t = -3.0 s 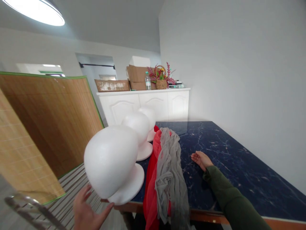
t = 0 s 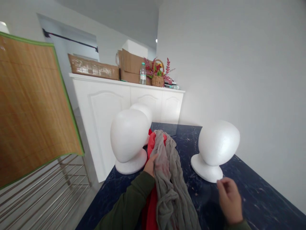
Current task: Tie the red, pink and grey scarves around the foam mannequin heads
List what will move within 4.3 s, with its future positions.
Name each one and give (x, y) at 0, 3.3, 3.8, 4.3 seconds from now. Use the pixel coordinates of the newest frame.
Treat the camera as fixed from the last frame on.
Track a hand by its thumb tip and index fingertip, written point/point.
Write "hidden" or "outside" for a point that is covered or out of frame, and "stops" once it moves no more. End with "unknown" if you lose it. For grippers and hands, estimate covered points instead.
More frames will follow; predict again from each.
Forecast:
grey scarf: (170, 179) (264, 116) (232, 173) (235, 173)
left hand: (160, 152)/(161, 149) (193, 110)/(192, 110) (189, 138)/(193, 144) (184, 124)/(188, 122)

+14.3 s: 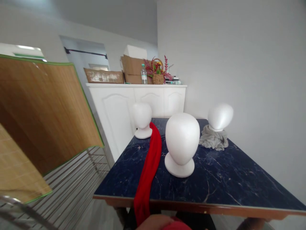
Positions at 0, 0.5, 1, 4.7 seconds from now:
pink scarf: hidden (127, 218) (164, 169) (173, 161)

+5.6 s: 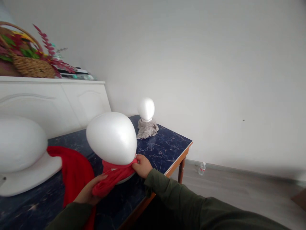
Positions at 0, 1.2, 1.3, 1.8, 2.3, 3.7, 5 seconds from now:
white foam mannequin head: (113, 142) (154, 119) (156, 117) (151, 116) (154, 117) stops
pink scarf: (115, 176) (159, 138) (161, 136) (153, 132) stops
red scarf: (77, 174) (77, 174) (77, 174) (77, 174) (77, 174) (77, 174) (114, 175)
left hand: (106, 176)/(113, 175) (114, 175)/(116, 167) stops

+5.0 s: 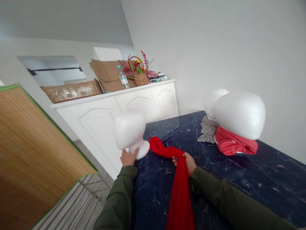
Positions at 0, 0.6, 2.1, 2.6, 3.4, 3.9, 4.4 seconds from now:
white foam mannequin head: hidden (139, 139) (172, 163) stops
red scarf: (180, 176) (198, 169) (214, 213) (211, 214) outside outside outside
right hand: (181, 155)/(174, 155) (200, 143)/(198, 143) (194, 168)/(191, 168) (196, 166)/(195, 171) (190, 174)/(187, 161) outside/(206, 210) outside/(195, 227)

